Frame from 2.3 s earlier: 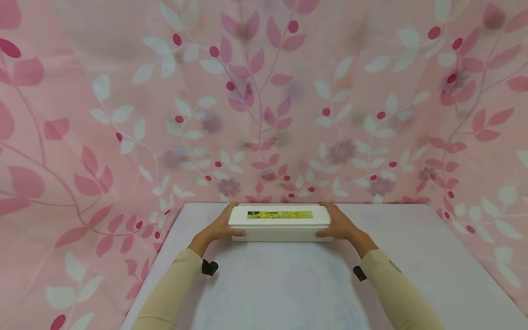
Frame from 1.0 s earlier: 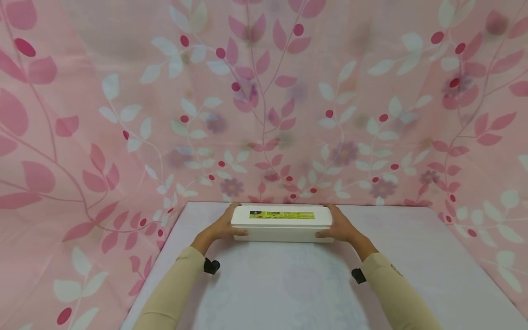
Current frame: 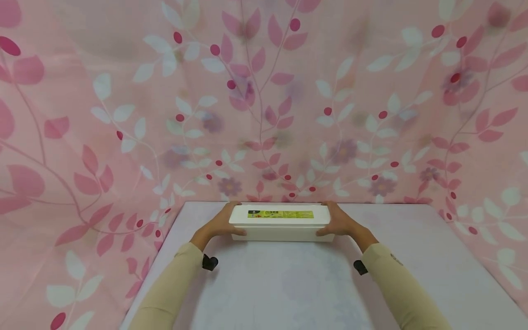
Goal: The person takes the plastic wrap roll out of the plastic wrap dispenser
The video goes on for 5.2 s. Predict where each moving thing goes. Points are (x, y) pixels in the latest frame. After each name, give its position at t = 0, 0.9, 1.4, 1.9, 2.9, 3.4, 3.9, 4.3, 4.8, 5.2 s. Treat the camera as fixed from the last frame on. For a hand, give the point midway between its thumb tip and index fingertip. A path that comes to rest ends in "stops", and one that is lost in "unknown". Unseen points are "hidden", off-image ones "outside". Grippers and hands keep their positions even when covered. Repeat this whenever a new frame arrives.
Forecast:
white dispenser lid with yellow-green label: (281, 215) (282, 214) (282, 213) (279, 215) (277, 221) (280, 228) (280, 238) (281, 242) (279, 250) (278, 254)
left hand: (242, 219) (243, 218) (242, 217) (237, 218) (233, 224) (234, 231) (234, 240) (234, 246) (233, 253) (233, 257)
right hand: (318, 219) (319, 218) (321, 218) (318, 220) (319, 226) (322, 234) (325, 242) (326, 247) (324, 254) (323, 258)

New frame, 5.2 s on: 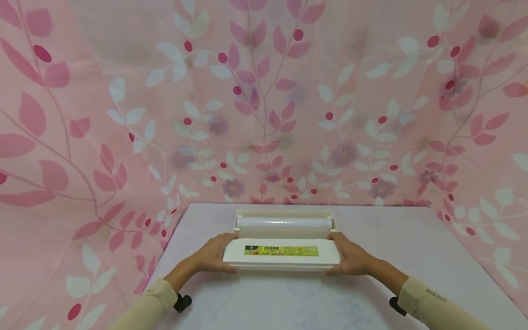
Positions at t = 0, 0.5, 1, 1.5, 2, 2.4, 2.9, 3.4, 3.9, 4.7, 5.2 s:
white dispenser lid with yellow-green label: (281, 252) (280, 257) (279, 261) stops
right hand: (324, 256) (323, 262) (321, 266) stops

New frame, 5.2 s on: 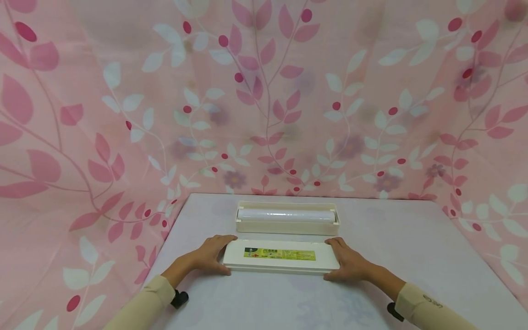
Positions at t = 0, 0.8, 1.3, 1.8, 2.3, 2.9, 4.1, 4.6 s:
left hand: (233, 256) (233, 256) (233, 256) (232, 256) (223, 248) (208, 230) unknown
right hand: (322, 260) (322, 260) (322, 260) (322, 260) (330, 256) (348, 241) (360, 232) (361, 230)

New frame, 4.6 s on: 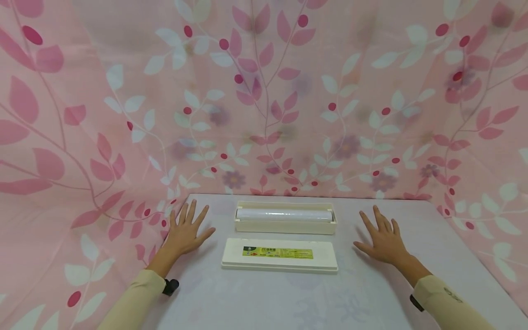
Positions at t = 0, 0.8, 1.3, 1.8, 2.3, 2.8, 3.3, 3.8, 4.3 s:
right hand: (358, 229) (356, 226) (355, 224) (350, 216) (334, 205) (315, 203) (300, 212) (293, 214) (294, 216)

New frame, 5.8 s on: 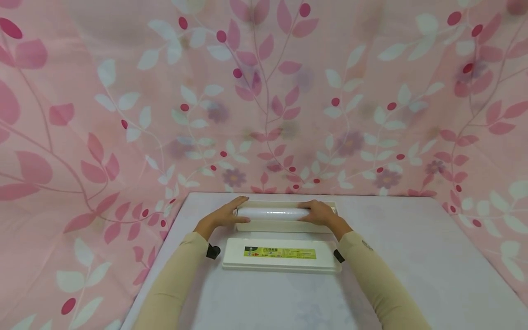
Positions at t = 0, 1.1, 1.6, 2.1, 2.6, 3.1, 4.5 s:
right hand: (295, 216) (295, 215) (295, 215) (296, 215) (295, 214) (296, 211) (300, 205)

